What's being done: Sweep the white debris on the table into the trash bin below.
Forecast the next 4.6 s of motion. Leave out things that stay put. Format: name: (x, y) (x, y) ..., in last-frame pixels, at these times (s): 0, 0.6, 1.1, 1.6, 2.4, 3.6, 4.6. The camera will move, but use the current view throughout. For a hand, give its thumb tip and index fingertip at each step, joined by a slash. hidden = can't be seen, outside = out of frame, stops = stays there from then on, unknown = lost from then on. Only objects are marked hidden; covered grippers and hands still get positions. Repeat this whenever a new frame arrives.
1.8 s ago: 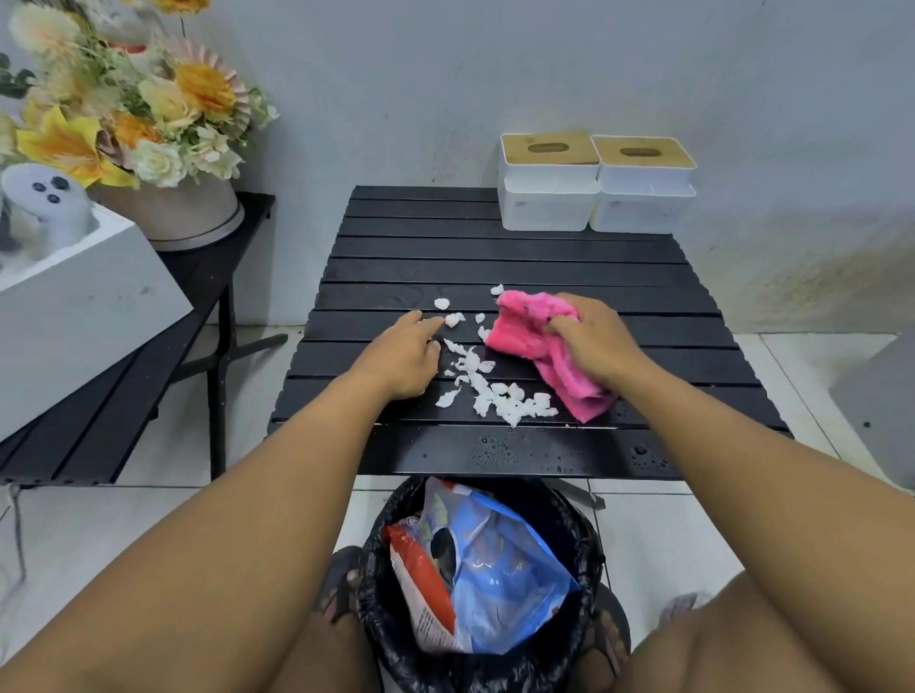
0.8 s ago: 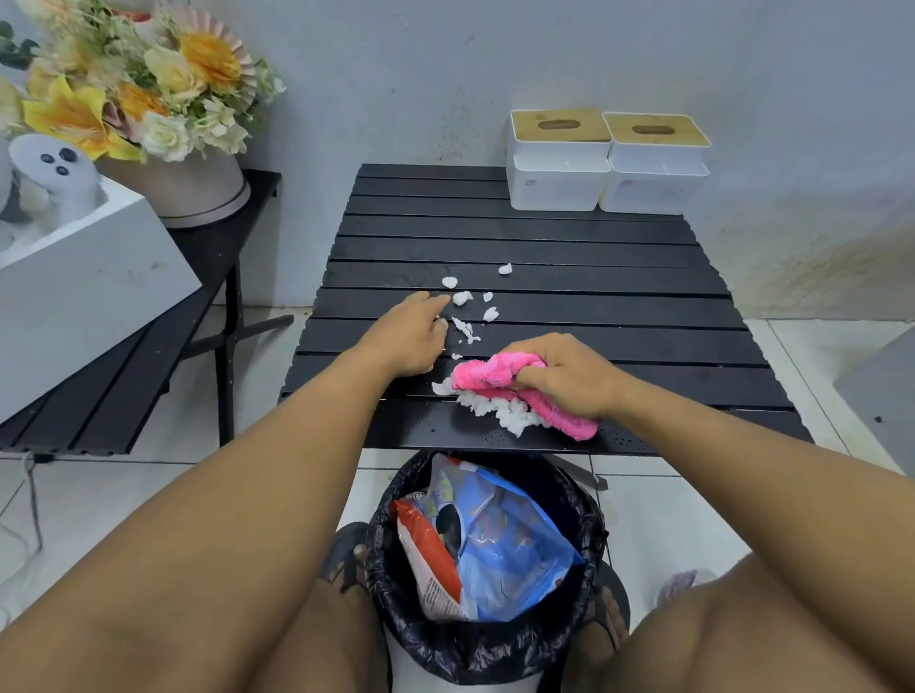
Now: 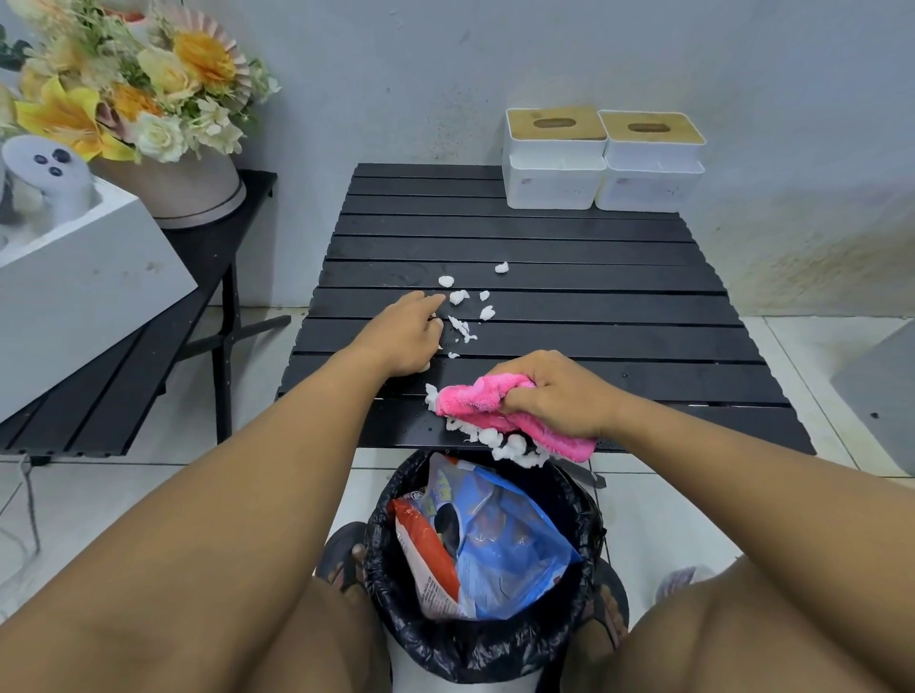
pink cloth: (500, 409) (494, 421) (513, 395) (537, 301) (521, 253) (482, 336) (477, 355)
white debris scraps: (495, 443) (469, 447) (451, 427) (451, 427) (451, 427) (451, 427) (454, 415)
left hand: (435, 316)/(442, 302) (437, 315)/(440, 306) (435, 317)/(435, 310) (412, 317)/(429, 309) (396, 311)/(413, 309) (401, 322)/(419, 312) (401, 323)/(421, 312)
right hand: (500, 397)/(479, 406) (495, 409)/(498, 421) (513, 376)/(501, 387) (542, 273)/(557, 295) (544, 226)/(522, 226) (490, 328)/(480, 335) (476, 364)/(474, 349)

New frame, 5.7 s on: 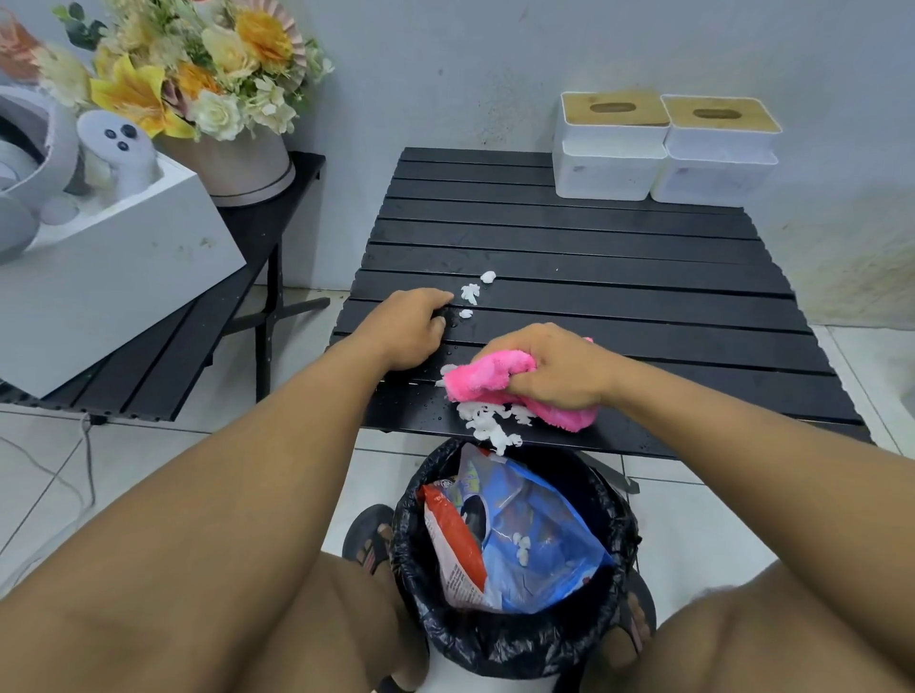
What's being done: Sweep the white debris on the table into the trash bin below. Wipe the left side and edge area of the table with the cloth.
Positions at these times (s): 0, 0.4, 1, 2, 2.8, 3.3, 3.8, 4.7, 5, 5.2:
pink cloth: (505, 383) (514, 416) (545, 308) (479, 272) (478, 342) (458, 338) (476, 387) (572, 193) (523, 221) (511, 233)
white debris scraps: (490, 423) (499, 454) (517, 539) stops
left hand: (437, 317)/(449, 295) (437, 317)/(448, 294) (436, 315)/(447, 292) (411, 305)/(415, 283) (411, 305)/(414, 279) (406, 313)/(409, 305) (409, 308)/(411, 297) (419, 302)/(427, 274) stops
right hand: (502, 381)/(472, 377) (513, 411)/(493, 419) (551, 305)/(533, 309) (481, 275)/(479, 254) (488, 332)/(491, 349) (461, 336)/(445, 336) (481, 376)/(492, 386) (585, 177)/(568, 189) (523, 213)/(499, 197) (510, 219)/(494, 208)

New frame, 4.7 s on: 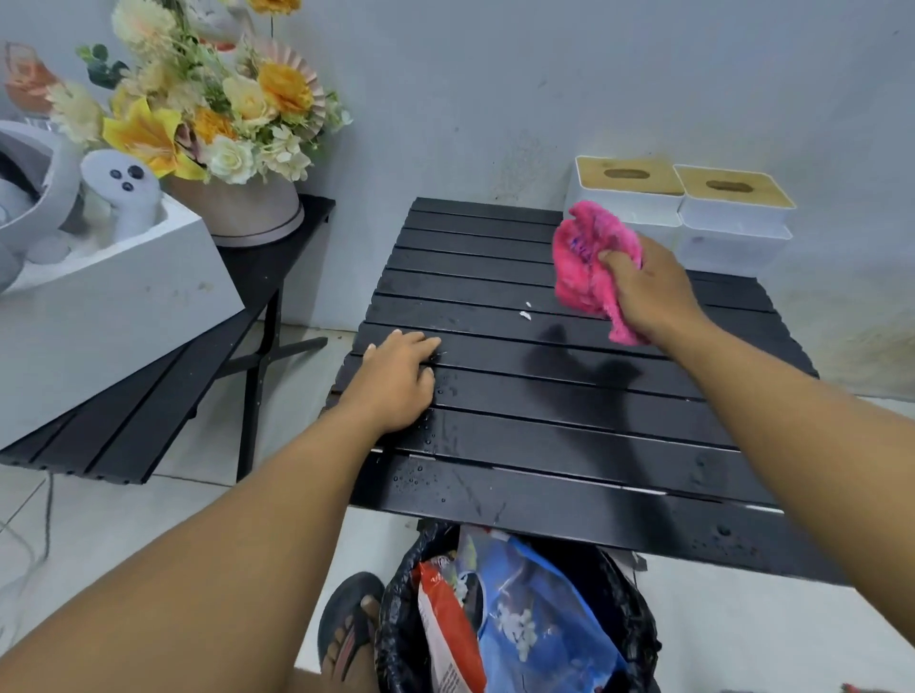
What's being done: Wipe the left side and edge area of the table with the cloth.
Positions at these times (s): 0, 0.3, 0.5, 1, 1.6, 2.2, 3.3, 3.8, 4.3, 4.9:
pink cloth: (593, 264) (539, 287) (526, 298) (552, 403) (538, 333) (546, 448) (536, 501) (530, 537) (534, 499) (540, 431)
right hand: (608, 250)/(589, 260) (539, 279)/(514, 260) (526, 285)/(509, 271) (555, 368)/(530, 381) (545, 356)/(542, 330) (571, 449)/(548, 447) (548, 505)/(519, 490) (545, 537)/(515, 523) (552, 501)/(520, 493) (556, 436)/(532, 416)

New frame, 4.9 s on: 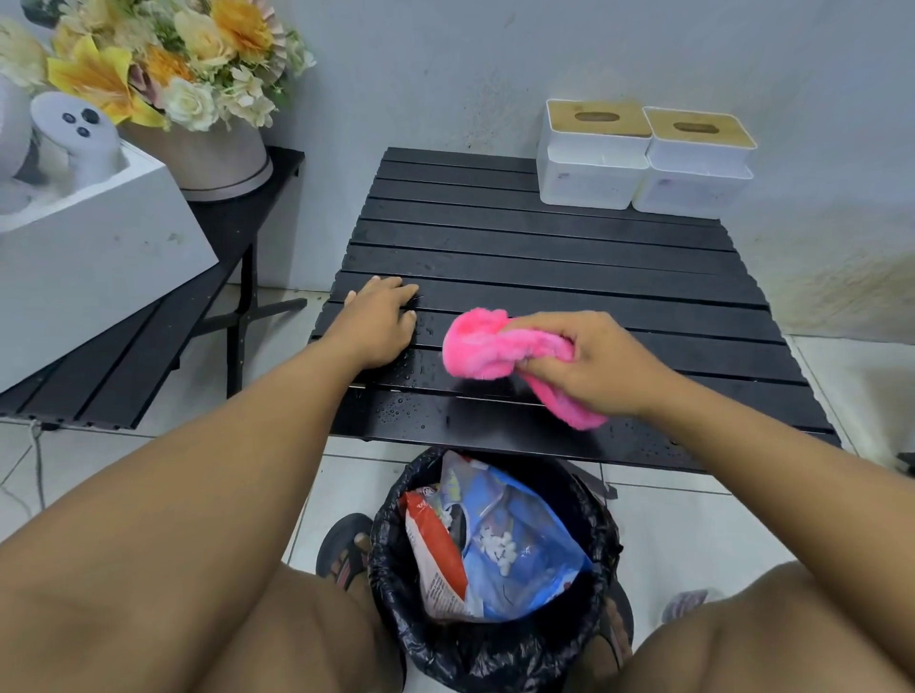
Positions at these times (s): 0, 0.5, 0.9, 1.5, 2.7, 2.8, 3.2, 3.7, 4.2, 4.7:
pink cloth: (508, 354) (506, 387) (500, 324) (470, 379) (526, 255) (495, 235) (450, 188) (451, 177) (476, 181) (422, 189)
left hand: (410, 310)/(412, 287) (410, 309)/(412, 284) (410, 310)/(412, 283) (410, 310)/(412, 285) (410, 270)/(402, 247) (396, 267)/(385, 248) (382, 256)/(359, 237) (381, 255)/(347, 230) stops
right hand: (522, 358)/(500, 341) (518, 383)/(492, 367) (501, 362)/(488, 345) (475, 405)/(458, 363) (540, 259)/(527, 261) (512, 240)/(505, 248) (462, 204)/(459, 191) (463, 199)/(459, 178) (494, 216)/(489, 189) (441, 201)/(428, 183)

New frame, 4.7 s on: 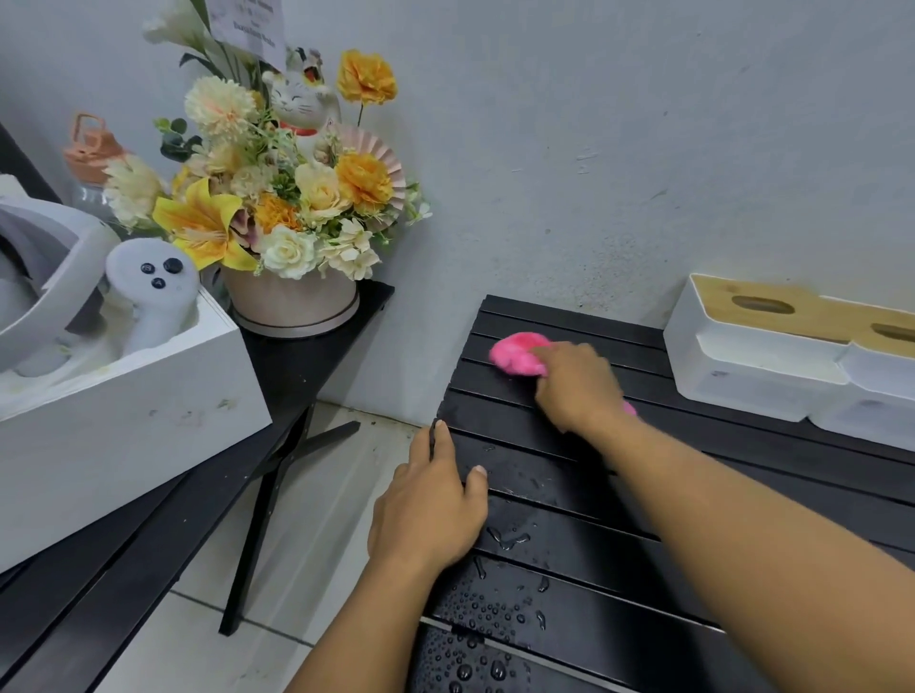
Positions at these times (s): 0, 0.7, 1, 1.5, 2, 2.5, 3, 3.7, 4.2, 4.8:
pink cloth: (529, 359) (474, 393) (599, 426) (490, 373) (588, 392) (496, 400) (551, 384) (501, 409) (584, 377) (606, 381)
left hand: (476, 459)/(437, 412) (481, 463)/(444, 416) (481, 459)/(441, 412) (480, 463)/(441, 416) (479, 461)/(441, 415) (480, 462)/(443, 416) (426, 455)/(452, 435) (430, 449)/(441, 425) stops
right hand: (553, 380)/(537, 352) (502, 405)/(466, 387) (627, 449)/(591, 416) (509, 391)/(485, 368) (615, 413)/(591, 396) (504, 418)/(488, 403) (556, 395)/(548, 381) (516, 426)/(498, 413) (596, 388)/(590, 375) (619, 396)/(612, 381)

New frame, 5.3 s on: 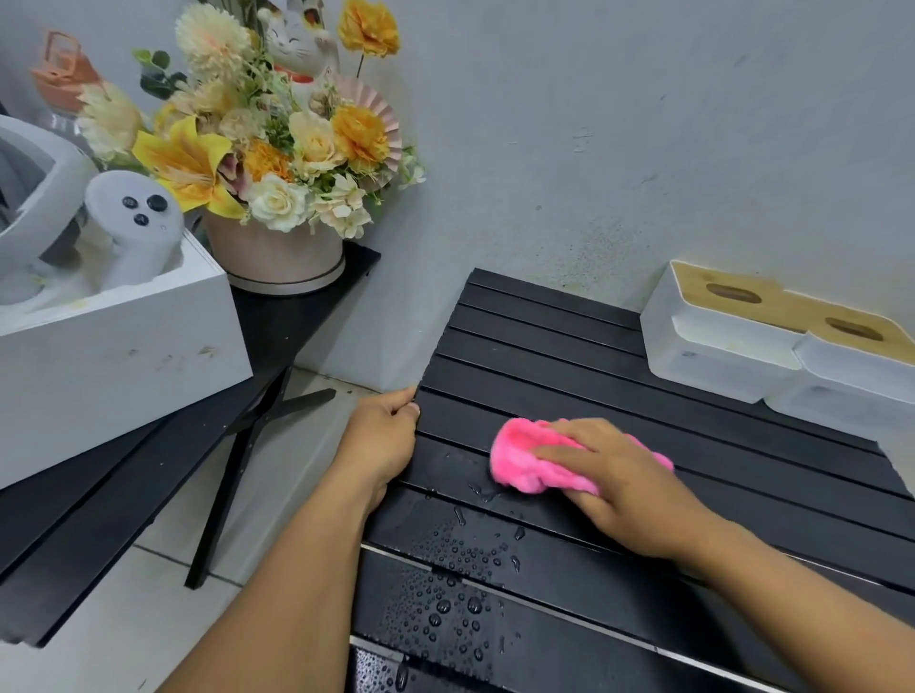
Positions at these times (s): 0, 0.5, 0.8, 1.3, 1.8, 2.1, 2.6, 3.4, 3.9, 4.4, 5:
pink cloth: (540, 457) (510, 379) (591, 417) (577, 388) (646, 443) (571, 404) (541, 402) (544, 393) (477, 453) (453, 385) (470, 398)
right hand: (562, 478)/(534, 456) (519, 396)/(512, 380) (604, 437)/(583, 426) (585, 410)/(583, 390) (660, 467)/(632, 449) (582, 422)/(576, 403) (555, 417)/(537, 407) (556, 407)/(547, 392) (493, 474)/(480, 459) (461, 403)/(450, 379) (475, 408)/(469, 393)

